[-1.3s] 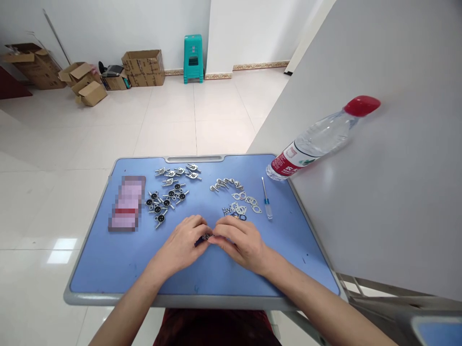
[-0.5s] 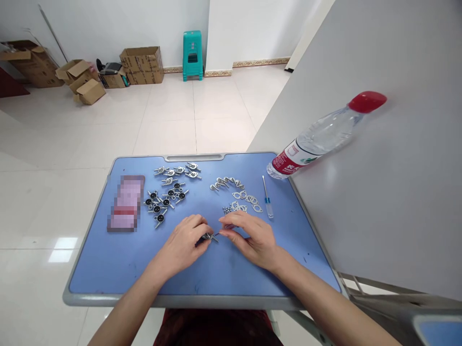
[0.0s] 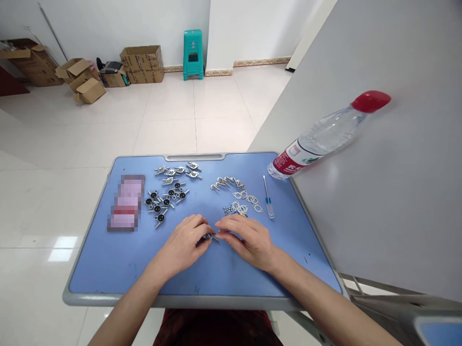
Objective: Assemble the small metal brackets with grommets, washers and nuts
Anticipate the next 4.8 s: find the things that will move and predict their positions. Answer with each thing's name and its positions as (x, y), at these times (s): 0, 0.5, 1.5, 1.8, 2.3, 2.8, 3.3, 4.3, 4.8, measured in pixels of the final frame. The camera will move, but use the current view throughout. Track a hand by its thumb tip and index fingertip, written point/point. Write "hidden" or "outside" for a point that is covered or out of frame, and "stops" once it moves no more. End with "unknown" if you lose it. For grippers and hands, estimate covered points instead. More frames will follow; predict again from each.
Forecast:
right hand: (221, 233)/(214, 228) (225, 234)/(202, 238) (216, 229)/(208, 220) (219, 228)/(209, 214) (214, 228)/(206, 223) (215, 230)/(207, 227) (215, 218)/(213, 206) (218, 231)/(203, 229) (221, 221)/(209, 213)

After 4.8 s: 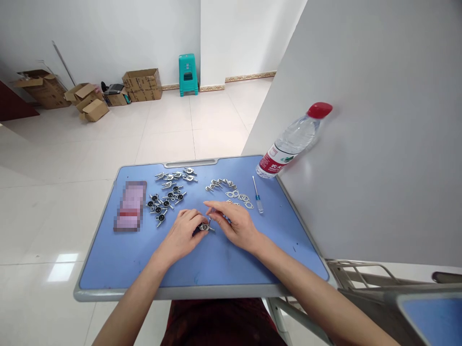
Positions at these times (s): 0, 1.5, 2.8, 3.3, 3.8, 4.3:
right hand: (212, 213)/(202, 207) (209, 218)/(199, 207) (216, 215)/(202, 208) (214, 214)/(208, 215) (214, 214)/(213, 218) (216, 217)/(207, 215)

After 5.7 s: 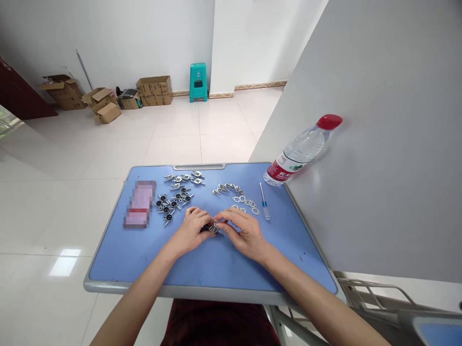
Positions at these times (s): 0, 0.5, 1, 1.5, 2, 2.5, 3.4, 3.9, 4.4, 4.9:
right hand: (218, 222)/(214, 223) (220, 226)/(208, 225) (216, 223)/(215, 227) (218, 220)/(208, 211) (219, 220)/(206, 210) (218, 221)/(211, 219) (219, 220)/(211, 221) (219, 221)/(211, 220) (231, 213)/(225, 212) (229, 215)/(222, 213)

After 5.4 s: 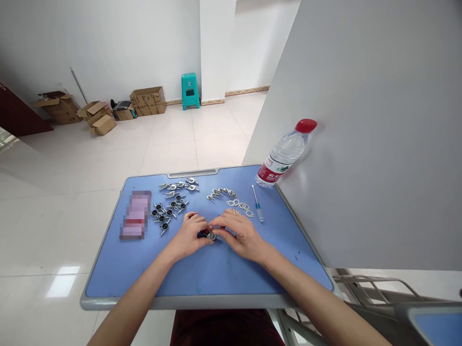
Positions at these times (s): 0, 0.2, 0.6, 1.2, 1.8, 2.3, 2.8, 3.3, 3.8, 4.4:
metal bracket assembly with black center: (212, 235) (212, 235) (211, 236) (198, 200) (202, 185) stops
metal bracket with round black center: (165, 226) (165, 226) (165, 226) (165, 226) (165, 226) (165, 226) (188, 237) (195, 242) (207, 233) (209, 233)
left hand: (214, 239)/(211, 236) (215, 239)/(211, 236) (214, 239)/(210, 236) (198, 202)/(199, 201) (202, 187)/(203, 183) (157, 223)/(158, 223) (188, 242)/(188, 238) (191, 243)/(203, 241) (214, 237)/(210, 233) (215, 239)/(212, 230)
right hand: (216, 228)/(211, 229) (217, 227)/(212, 230) (215, 228)/(211, 231) (233, 212)/(229, 211) (234, 210)/(231, 209) (237, 209)/(234, 208) (236, 209)/(234, 207) (242, 202)/(237, 200) (245, 194)/(240, 195) (228, 198)/(231, 197)

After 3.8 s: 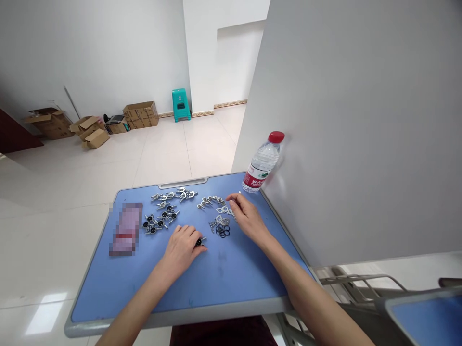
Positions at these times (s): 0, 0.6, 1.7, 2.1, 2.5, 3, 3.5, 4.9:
black rubber grommet ring: hidden hidden hidden hidden hidden hidden (222, 227) (203, 244)
left hand: (205, 246)/(201, 242) (206, 248)/(203, 239) (198, 242)/(201, 243) (196, 242)/(201, 244) (195, 243)/(203, 241) stops
right hand: (231, 201)/(227, 203) (218, 206)/(220, 205) (206, 238)/(207, 244) (204, 243)/(206, 245) (231, 217)/(230, 221) (221, 231)/(221, 231) (224, 228)/(221, 227) (207, 232)/(205, 235)

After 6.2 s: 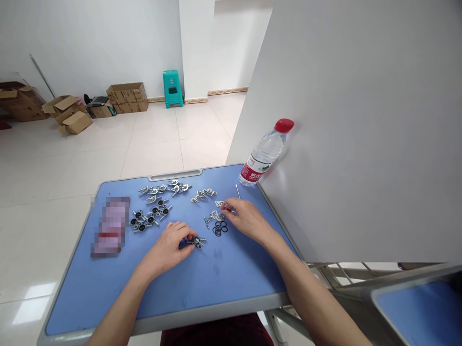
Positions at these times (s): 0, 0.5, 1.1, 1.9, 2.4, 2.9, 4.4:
flat silver oval washer: hidden hidden (221, 213) (216, 215) (203, 244) stops
right hand: (226, 210)/(222, 213) (223, 213)/(221, 214) (223, 214)/(224, 216) (220, 215)/(219, 221) (210, 242)/(207, 249) (200, 238)/(200, 242) (212, 245)/(209, 249)

